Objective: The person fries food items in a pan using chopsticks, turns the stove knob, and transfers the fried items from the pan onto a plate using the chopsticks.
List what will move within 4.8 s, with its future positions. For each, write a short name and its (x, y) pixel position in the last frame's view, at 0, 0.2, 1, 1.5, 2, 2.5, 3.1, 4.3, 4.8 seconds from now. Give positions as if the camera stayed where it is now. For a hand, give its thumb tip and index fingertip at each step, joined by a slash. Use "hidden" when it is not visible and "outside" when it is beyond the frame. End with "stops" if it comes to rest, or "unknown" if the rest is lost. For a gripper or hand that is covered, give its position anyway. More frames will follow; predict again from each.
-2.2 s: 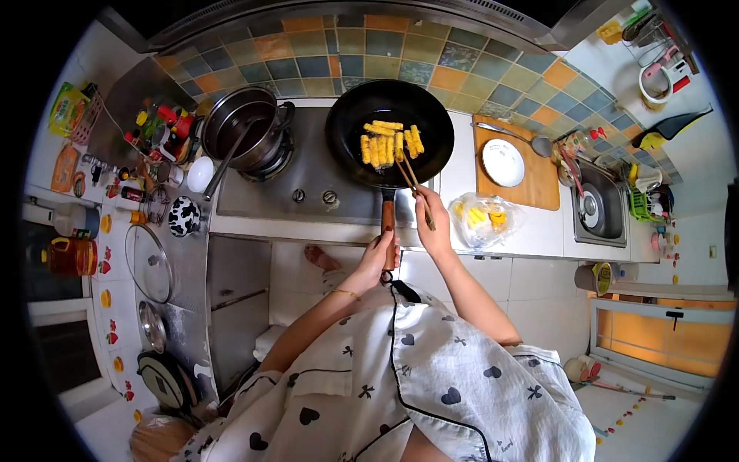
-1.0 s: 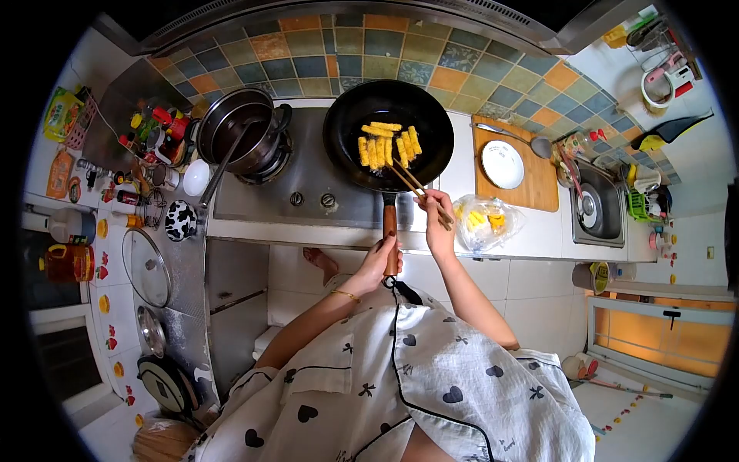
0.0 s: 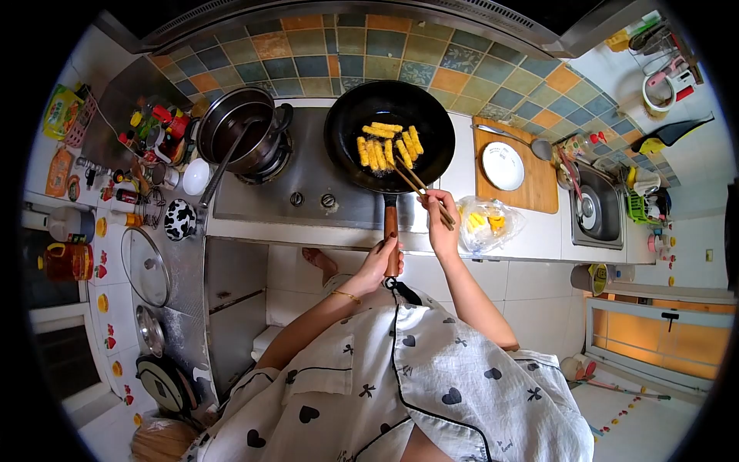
wooden chopsticks: (424, 192) (422, 192) (426, 192) (408, 195) (417, 197) (414, 196) (413, 194) (400, 183) (395, 197)
right hand: (432, 197)/(428, 196) (431, 197)/(427, 195) (442, 193)/(436, 192) (410, 206)/(412, 203) (426, 203)/(422, 200) (424, 201)/(419, 201) (418, 197)/(415, 194) (411, 185)/(405, 183) (403, 204)/(401, 200)

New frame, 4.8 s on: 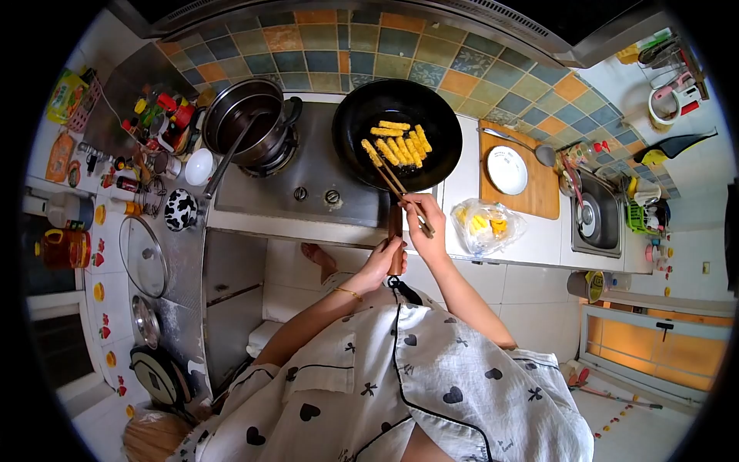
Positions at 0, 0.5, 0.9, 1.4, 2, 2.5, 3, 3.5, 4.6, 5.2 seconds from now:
wooden chopsticks: (403, 196) (399, 187) (400, 183) (442, 183) (444, 182) (441, 186) (443, 188) (450, 184) (437, 188) (444, 179)
right hand: (411, 204)/(408, 199) (407, 196)/(404, 188) (406, 199)/(403, 189) (446, 194)/(445, 183) (453, 190)/(449, 183) (450, 191)/(446, 186) (456, 190)/(448, 189) (464, 191)/(458, 188) (449, 195)/(444, 192) (450, 187)/(448, 183)

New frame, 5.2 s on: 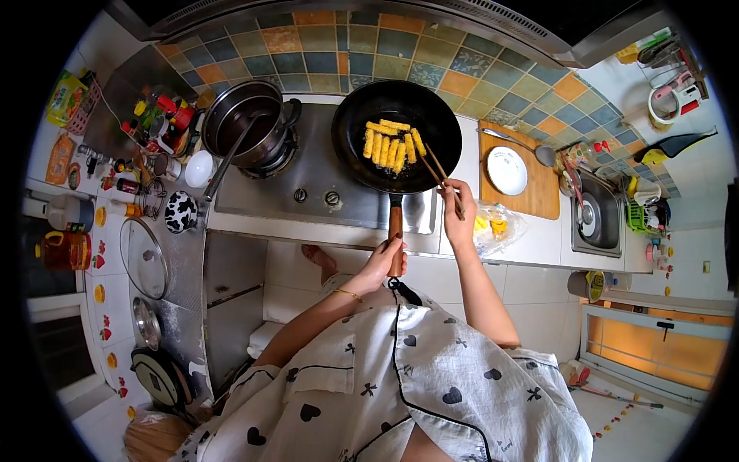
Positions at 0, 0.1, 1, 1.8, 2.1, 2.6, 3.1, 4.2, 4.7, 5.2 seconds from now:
wooden chopsticks: (443, 180) (439, 179) (456, 183) (443, 181) (453, 180) (444, 183) (425, 164) (437, 154) (434, 156) (429, 157)
right hand: (450, 188)/(448, 184) (446, 189)/(445, 185) (469, 188)/(463, 184) (456, 185)/(448, 180) (470, 186)/(462, 181) (454, 186)/(448, 184) (432, 167)/(428, 163) (451, 153)/(442, 151) (445, 157)/(437, 153) (437, 161)/(433, 155)

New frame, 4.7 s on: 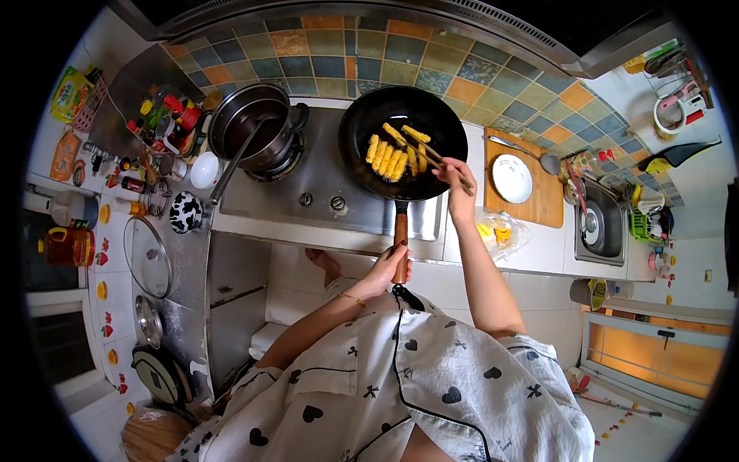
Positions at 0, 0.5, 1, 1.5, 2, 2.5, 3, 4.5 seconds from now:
wooden chopsticks: (440, 164) (435, 166) (450, 167) (446, 163) (440, 167) (444, 160) (448, 166) (418, 197)
yellow breaded food stick: (416, 134) (416, 134) (414, 135) (402, 136) (406, 135) (396, 137) (401, 135) (404, 135)
right hand: (451, 165)/(443, 161) (443, 170)/(439, 163) (459, 171)/(455, 168) (465, 164)/(454, 161) (447, 170)/(442, 166) (462, 159)/(451, 157) (460, 168)/(454, 165) (428, 202)/(423, 199)

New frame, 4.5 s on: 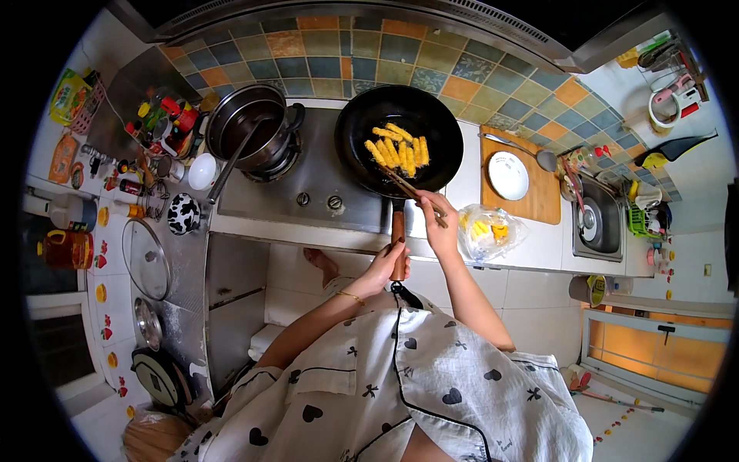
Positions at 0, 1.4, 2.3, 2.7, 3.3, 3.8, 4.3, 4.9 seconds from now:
wooden chopsticks: (415, 194) (439, 191) stops
right hand: (424, 199)/(420, 195) (454, 195)/(447, 196) stops

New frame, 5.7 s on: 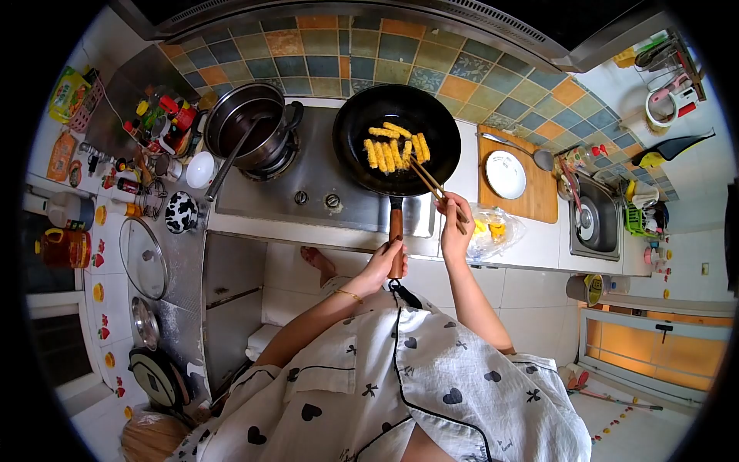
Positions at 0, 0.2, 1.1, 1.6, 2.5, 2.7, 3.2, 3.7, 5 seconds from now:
wooden chopsticks: (438, 192) (438, 192) (437, 188) (433, 183) (440, 165) (445, 166) (426, 171) (443, 171) (431, 162)
right hand: (452, 200)/(446, 196) (452, 201)/(446, 196) (451, 202)/(445, 194) (444, 199)/(440, 189) (463, 171)/(453, 166) (464, 174)/(456, 170) (432, 178)/(429, 172) (464, 177)/(455, 172) (438, 167)/(435, 161)

